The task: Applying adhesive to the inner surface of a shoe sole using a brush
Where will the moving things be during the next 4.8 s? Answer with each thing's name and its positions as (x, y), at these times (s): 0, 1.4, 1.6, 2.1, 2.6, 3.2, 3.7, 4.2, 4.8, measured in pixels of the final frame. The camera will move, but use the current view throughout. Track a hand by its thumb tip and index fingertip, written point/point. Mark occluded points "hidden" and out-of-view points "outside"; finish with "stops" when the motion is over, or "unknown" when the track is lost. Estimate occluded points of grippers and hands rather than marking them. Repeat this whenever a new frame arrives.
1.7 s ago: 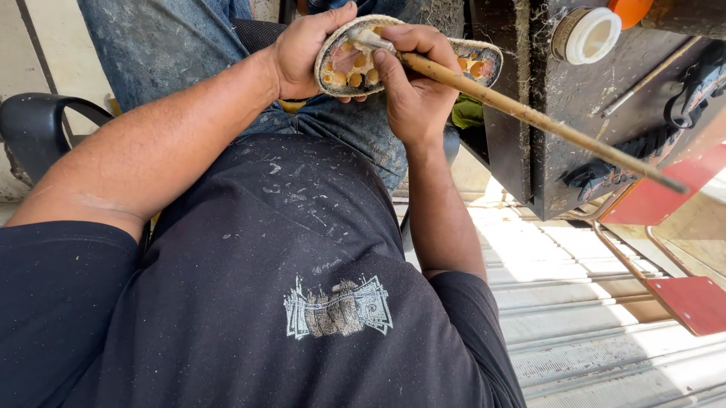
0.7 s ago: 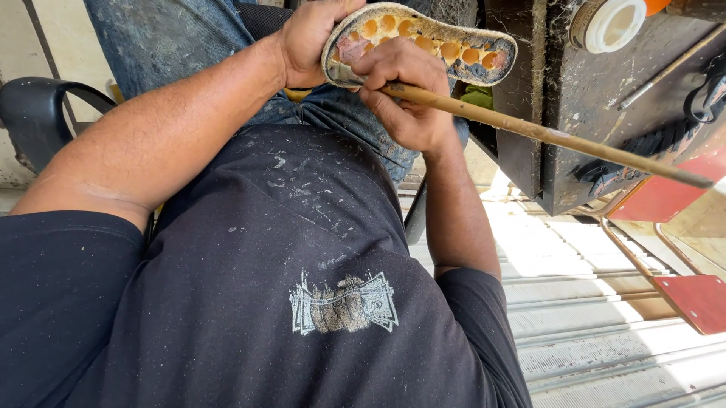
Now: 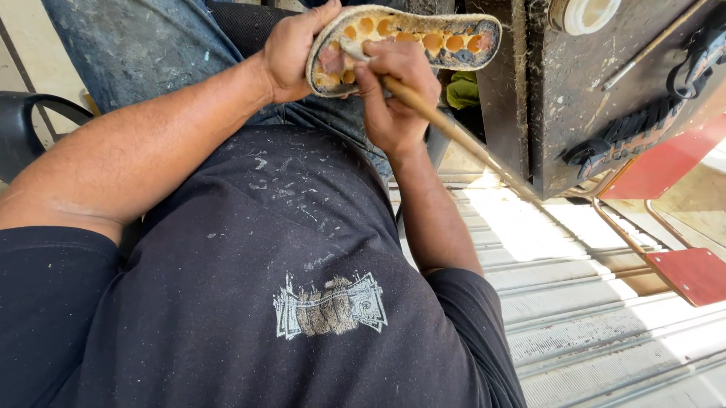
shoe sole with yellow honeycomb interior: (404, 36) (403, 28) (406, 38) (408, 48) (402, 51) (394, 54) (391, 48) (380, 82) (373, 86)
long wooden-handled brush: (467, 144) (537, 78) (537, 87) (489, 131) (513, 139) outside outside (581, 167) (464, 198)
left hand: outside/(380, 30) outside/(377, 22) (341, 1)/(376, 19) (338, 13)/(372, 23) (335, 14)/(369, 22) (338, 38)/(382, 33) (337, 10)/(383, 44) (329, 66)/(363, 70) (332, 69)/(369, 100)
right hand: (360, 63)/(368, 69) (363, 71)/(375, 80) (364, 70)/(377, 71) (386, 74)/(397, 82) (460, 67)/(464, 76) (625, 32)/(636, 30) (636, 31)/(660, 28) (524, 115)/(507, 116) (351, 126)/(365, 129)

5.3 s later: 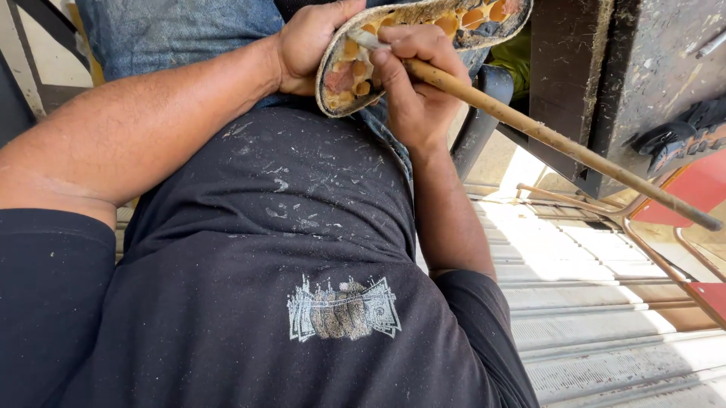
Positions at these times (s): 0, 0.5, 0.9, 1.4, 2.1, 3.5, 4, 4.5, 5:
shoe sole with yellow honeycomb interior: (411, 20) (403, 38) (408, 38) (415, 42) (404, 57) (414, 32) stops
long wooden-handled brush: (531, 128) (534, 126) (539, 166) (539, 194) (622, 186) (540, 123) (548, 148) (533, 104) (550, 122)
left hand: (367, 0)/(392, 46) (370, 18)/(391, 48) (376, 19)/(399, 43) (367, 0)/(391, 41) (356, 8)/(379, 43) outside/(391, 35) (368, 5)/(372, 32) (375, 7)/(374, 33) (374, 6)/(374, 36)
right hand: (379, 50)/(394, 52) (362, 107)/(369, 116) (366, 79)/(381, 89) (478, 43)/(484, 55) (544, 51)/(552, 59) (373, 66)/(390, 72) (381, 92)/(396, 105) (357, 101)/(373, 102) (396, 80)/(407, 89)

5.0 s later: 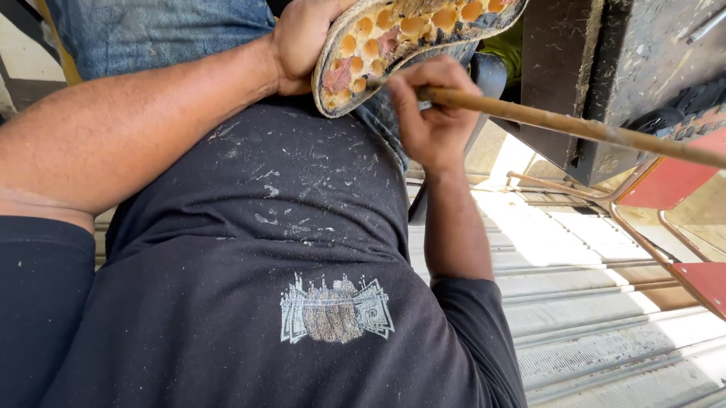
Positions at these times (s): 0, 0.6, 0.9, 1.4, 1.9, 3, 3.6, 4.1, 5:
shoe sole with yellow honeycomb interior: (408, 32) (411, 25) (414, 28) (407, 36) (412, 32) outside outside outside hidden
long wooden-handled brush: (550, 120) (543, 120) (536, 134) (651, 140) (662, 141) outside outside outside outside
left hand: (369, 1)/(369, 31) outside/(370, 27) (369, 5)/(368, 31) outside/(391, 39) outside/(390, 33) (371, 37)/outside (397, 13)/outside outside outside
right hand: (393, 79)/(405, 88) (385, 57)/(403, 72) (364, 95)/(374, 104) (497, 39)/(508, 62) (490, 11)/(499, 32) outside outside outside (427, 27)/(411, 23)

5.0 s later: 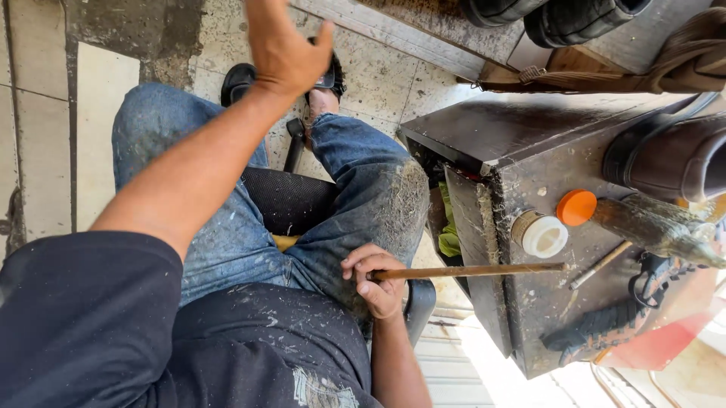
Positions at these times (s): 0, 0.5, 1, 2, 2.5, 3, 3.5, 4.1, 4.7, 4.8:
shoe sole with pink and dark interior: hidden (235, 42) (343, 265) (373, 273) (372, 274) (370, 274) (366, 276) stops
long wooden-handled brush: (459, 271) (483, 301) outside (702, 367) (602, 327) (495, 366) (475, 368) (485, 400) (466, 387) (472, 394)
left hand: (331, 19)/outside (279, 20)/(234, 53) (285, 298)/(276, 244) (341, 296)/(356, 257) (333, 290)/(348, 258) (337, 292)/(343, 262) (334, 296)/(342, 264) (329, 307)/(339, 265) stops
right hand: (361, 287)/(355, 273) (380, 307)/(372, 288) (533, 372)/(538, 372) (585, 260)/(604, 271) (599, 266)/(585, 267) (406, 280)/(425, 286) (415, 266)/(425, 272) (445, 274)/(449, 282) (424, 271)/(432, 278) (432, 272)/(440, 280)

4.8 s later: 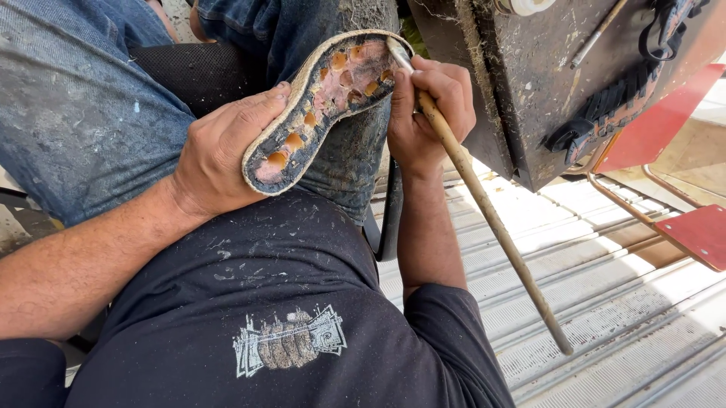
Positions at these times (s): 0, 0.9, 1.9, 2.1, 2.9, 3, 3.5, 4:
long wooden-handled brush: (479, 195) (479, 169) (481, 176) (461, 190) (470, 194) (488, 204) (469, 183) (510, 199)
left hand: (290, 151)/(281, 101) (290, 143)/(283, 94) (292, 148)/(283, 96) (292, 140)/(280, 96) (288, 137)/(281, 95) (289, 136)/(280, 99) (294, 143)/(283, 98) (292, 137)/(284, 96)
right hand: (400, 70)/(413, 79) (361, 83)/(367, 89) (358, 93)/(366, 99) (379, 69)/(392, 77) (389, 76)/(399, 83) (419, 75)/(425, 88) (357, 94)/(366, 95) (423, 79)/(432, 88)

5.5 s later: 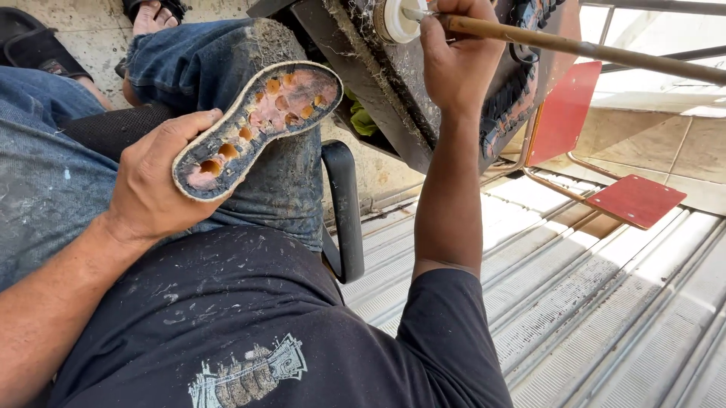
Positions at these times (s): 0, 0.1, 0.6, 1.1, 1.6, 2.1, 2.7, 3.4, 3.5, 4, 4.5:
long wooden-handled brush: (567, 46) (571, 44) (488, 65) (395, 132) (422, 157) (414, 164) (417, 155) (408, 174) (422, 165) (409, 160) (352, 181)
left hand: (239, 169)/(212, 116) (233, 164)/(208, 116) (223, 168)/(204, 116) (228, 157)/(207, 118) (223, 156)/(205, 125) (227, 153)/(207, 121) (226, 157)/(208, 123) (224, 156)/(208, 123) (223, 157)/(207, 122) (221, 155)/(207, 122) (227, 157)/(208, 122)
right hand: (427, 15)/(439, 10) (432, 16)/(445, 11) (470, 26)/(460, 35) (283, 126)/(296, 113) (277, 101)/(286, 100) (269, 118)/(284, 121) (268, 120)/(281, 123) (293, 92)/(301, 100) (285, 106)/(295, 110) (284, 101)/(297, 105) (246, 162)/(260, 166)

